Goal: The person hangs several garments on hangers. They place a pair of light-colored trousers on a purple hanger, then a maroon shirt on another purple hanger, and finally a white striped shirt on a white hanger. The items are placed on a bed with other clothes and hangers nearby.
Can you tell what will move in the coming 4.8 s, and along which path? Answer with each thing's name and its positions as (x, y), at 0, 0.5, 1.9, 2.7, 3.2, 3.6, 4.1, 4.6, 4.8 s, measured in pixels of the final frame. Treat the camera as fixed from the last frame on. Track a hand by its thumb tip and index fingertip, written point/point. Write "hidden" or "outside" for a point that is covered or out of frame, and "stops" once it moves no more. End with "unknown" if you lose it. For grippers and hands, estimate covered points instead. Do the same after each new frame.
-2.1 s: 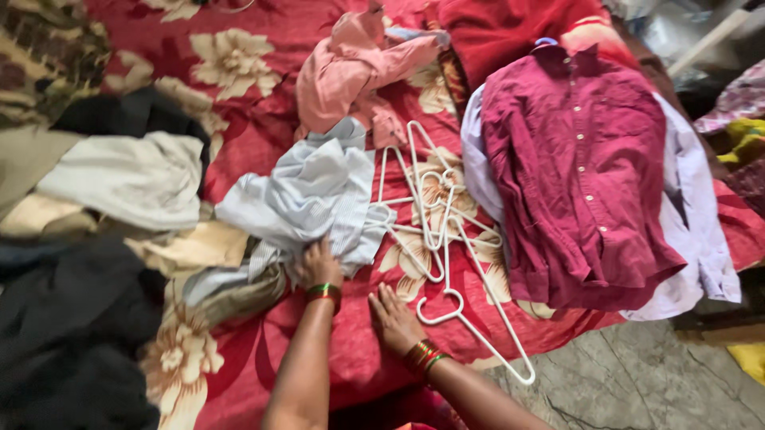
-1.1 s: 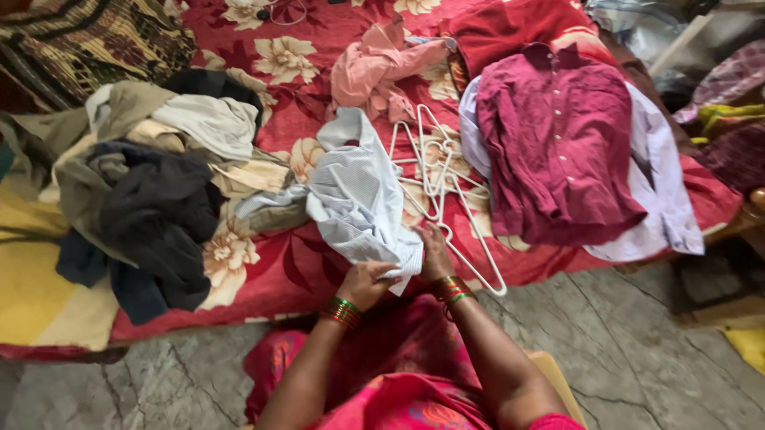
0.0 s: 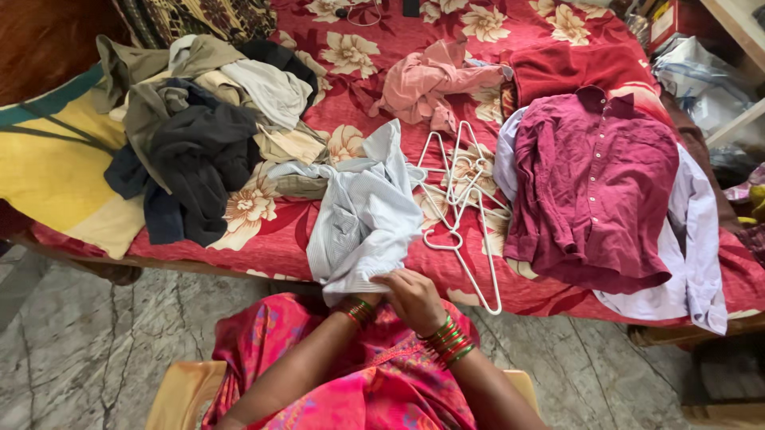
white and blue striped shirt: (365, 215) (367, 217) (370, 221) (386, 247) (388, 241) (390, 245) (387, 238) stops
left hand: (393, 266)/(400, 254) (383, 232)/(393, 222) (305, 176)/(306, 164) (374, 233)/(367, 221) (398, 263)/(397, 240) (395, 249)/(393, 263) (429, 279)/(423, 253) (408, 265)/(412, 259) (408, 267)/(410, 259)
right hand: (385, 288)/(379, 273) (407, 267)/(424, 231) (491, 256)/(505, 233) (441, 256)/(436, 256) (459, 249)/(448, 249) (460, 249)/(450, 254) (449, 251)/(437, 256) (432, 263)/(441, 234) (422, 274)/(423, 260)

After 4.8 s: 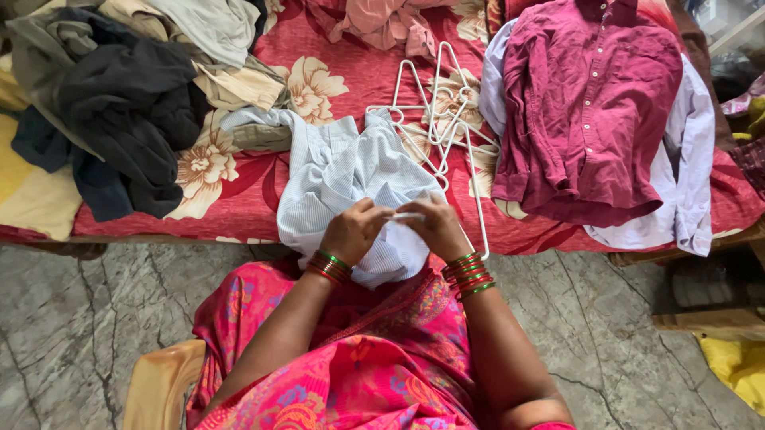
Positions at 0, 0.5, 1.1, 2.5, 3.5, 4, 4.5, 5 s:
white and blue striped shirt: (359, 191) (367, 190) (369, 189) (368, 190) (373, 189) (375, 190) (383, 189) (376, 188)
left hand: (386, 218)/(389, 208) (376, 227)/(368, 206) (373, 199)/(374, 191) (358, 193)/(358, 188) (372, 194)/(366, 188) (369, 205)/(356, 193) (373, 182)/(373, 184) (382, 196)/(373, 178)
right hand: (403, 223)/(403, 207) (448, 189)/(449, 183) (460, 183)/(458, 181) (429, 195)/(432, 191) (436, 189)/(439, 186) (457, 181)/(458, 179) (448, 187)/(464, 165) (430, 197)/(443, 170)

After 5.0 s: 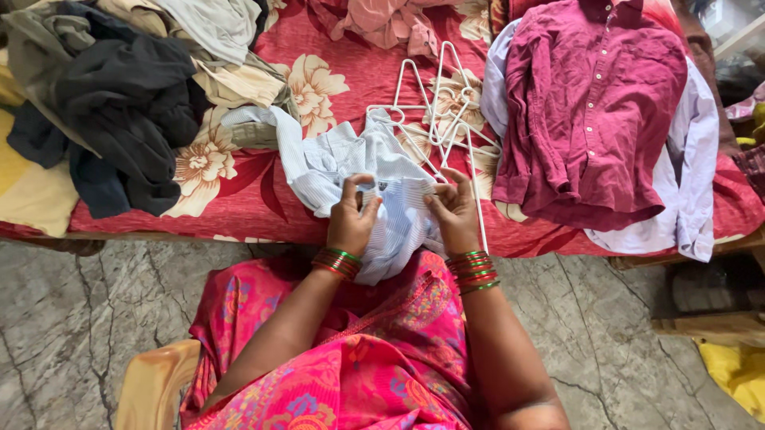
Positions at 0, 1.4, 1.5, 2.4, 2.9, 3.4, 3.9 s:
white and blue striped shirt: (373, 189) (365, 186) (365, 186) (364, 184) (361, 177) (362, 178) (361, 185)
left hand: (379, 196)/(370, 179) (346, 185)/(347, 170) (343, 184)/(341, 167) (358, 194)/(358, 182) (390, 209)/(371, 172) (390, 217)/(384, 207) (358, 194)/(353, 200)
right hand: (427, 197)/(441, 171) (398, 214)/(404, 213) (398, 217)/(401, 217) (384, 218)/(387, 215) (398, 211)/(389, 200) (401, 205)/(396, 204) (394, 208)/(401, 218)

